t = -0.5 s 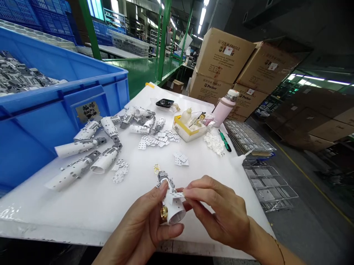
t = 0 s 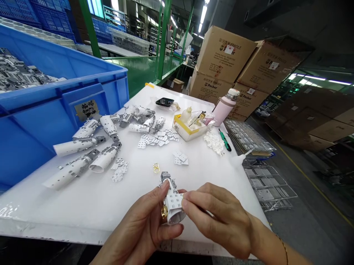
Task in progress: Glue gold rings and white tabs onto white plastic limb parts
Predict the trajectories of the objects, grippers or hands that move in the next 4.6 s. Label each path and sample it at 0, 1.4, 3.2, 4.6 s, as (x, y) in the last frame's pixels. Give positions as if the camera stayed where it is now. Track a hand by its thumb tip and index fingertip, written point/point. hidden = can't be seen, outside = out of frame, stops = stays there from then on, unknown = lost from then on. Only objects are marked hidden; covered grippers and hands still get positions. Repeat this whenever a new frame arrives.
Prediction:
white plastic limb part: (171, 199) (156, 189) (169, 189) (168, 194)
white tab with grey squares: (175, 202) (166, 199) hidden (177, 212)
white tab with grey squares: (178, 159) (178, 157) (173, 189) (161, 208)
left hand: (174, 183)/(174, 186) (163, 193)/(157, 174) unknown
right hand: (203, 225)/(180, 215) (181, 158)/(182, 166) (192, 202)/(176, 194) (172, 216)/(171, 191)

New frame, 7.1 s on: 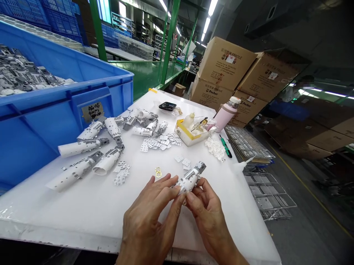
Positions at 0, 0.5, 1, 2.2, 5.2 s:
white plastic limb part: (190, 180) (191, 177) (176, 177) hidden hidden
white glue bottle with nozzle: (239, 168) (239, 168) (239, 168) (233, 182) (229, 169)
left hand: (176, 186)/(174, 176) (179, 195)/(178, 190) (172, 188)/(171, 184) unknown
right hand: (188, 193)/(187, 185) (186, 193)/(192, 187) (250, 169)/(254, 168) (235, 174)/(227, 175) (223, 174)/(227, 173)

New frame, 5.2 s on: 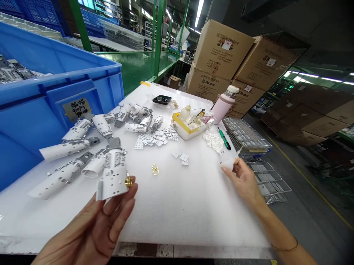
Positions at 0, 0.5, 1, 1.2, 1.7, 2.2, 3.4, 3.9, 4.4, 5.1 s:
white plastic limb part: hidden hidden (78, 179) (86, 175) (133, 167) (131, 170) (143, 171) (155, 172) (160, 173) (165, 177)
white tab with grey squares: hidden hidden (32, 211) (46, 204) (111, 189) (115, 190) (131, 190) (145, 191) (153, 192) (154, 203)
small white and grey tab: hidden hidden hidden hidden (143, 179) hidden (171, 203) (175, 183) (162, 183) (162, 201)
right hand: (223, 167)/(226, 166) (203, 172)/(202, 170) (114, 185)/(119, 191) (114, 186)/(121, 195) (154, 182)/(150, 189) (193, 198)/(178, 207) (183, 206)/(180, 219) (183, 188)/(178, 191) (171, 192)/(164, 189) (166, 197)/(168, 183)

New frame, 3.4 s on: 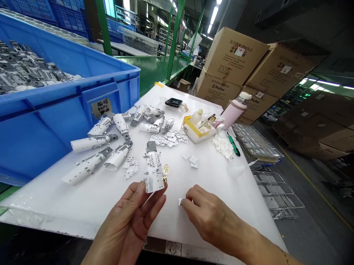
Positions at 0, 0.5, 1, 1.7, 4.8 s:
white plastic limb part: (153, 169) (165, 171) (170, 173) (175, 176) hidden
white tab with grey squares: (147, 184) (161, 186) (168, 188) (170, 197) hidden
small white and grey tab: (181, 202) (191, 181) (179, 180) (178, 197) hidden
left hand: (145, 189)/(144, 185) (161, 188)/(161, 186) (168, 191)/(166, 190) (168, 188)/(168, 204) (131, 157)/(130, 147)
right hand: (193, 206)/(190, 218) (198, 186)/(195, 188) (186, 190)/(182, 185) (182, 193)/(183, 181) unknown

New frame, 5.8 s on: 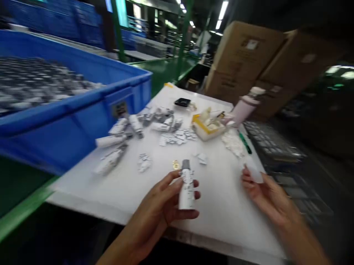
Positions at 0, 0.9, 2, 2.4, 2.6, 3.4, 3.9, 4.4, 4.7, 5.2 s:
white plastic limb part: (186, 187) (194, 182) (197, 184) (197, 184) (197, 184) (195, 184) (192, 184) (169, 175) (157, 170) (158, 178)
white glue bottle with nozzle: (253, 171) (253, 169) (257, 177) (256, 177) (256, 177) (261, 187) (264, 173) (256, 162) (252, 160) (252, 160)
left hand: (185, 177)/(190, 172) (193, 176)/(196, 166) (199, 176)/(201, 170) (198, 177)/(201, 170) (197, 177)/(201, 171) (196, 177)/(199, 170) (192, 177)/(193, 169) (167, 170)/(168, 165) (157, 167)/(156, 163) (158, 172)/(160, 166)
right hand: (259, 171)/(250, 168) (259, 161)/(246, 165) (260, 172)/(246, 174) (258, 173)/(245, 174) (259, 173)/(247, 174) (264, 182)/(249, 182) (275, 165)/(257, 170) (247, 164)/(256, 162) (250, 166)/(251, 163) (182, 165)/(180, 170)

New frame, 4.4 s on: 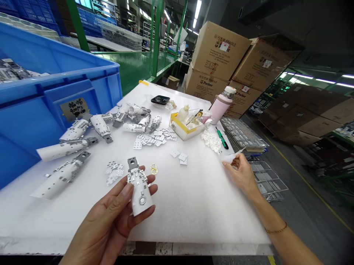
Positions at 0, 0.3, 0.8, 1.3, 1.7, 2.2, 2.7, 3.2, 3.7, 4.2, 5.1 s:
white plastic limb part: (139, 188) (123, 185) (124, 195) (154, 192) (155, 190) (150, 183) (150, 187) (151, 189) (148, 190) (149, 188) (152, 188)
gold ring: (154, 171) (154, 171) (151, 172) (177, 180) (179, 182) (171, 193) (168, 196) (168, 199) (165, 197) (160, 201) (158, 206)
left hand: (135, 183)/(139, 175) (121, 183)/(124, 175) (122, 189)/(128, 178) (153, 182)/(163, 173) (153, 182)/(159, 171) (153, 187)/(146, 170) (157, 193)/(147, 176) (157, 193)/(148, 179) (156, 194)/(142, 183) (147, 187)/(145, 171) (167, 194)/(149, 169)
right hand: (222, 161)/(229, 157) (224, 164)/(225, 161) (155, 173)/(154, 179) (179, 182)/(179, 183) (181, 182)/(177, 178) (175, 197)/(171, 191) (171, 202)/(166, 196) (170, 205)/(167, 201) (165, 200)/(167, 200) (200, 136)/(198, 137) (205, 140)/(198, 148)

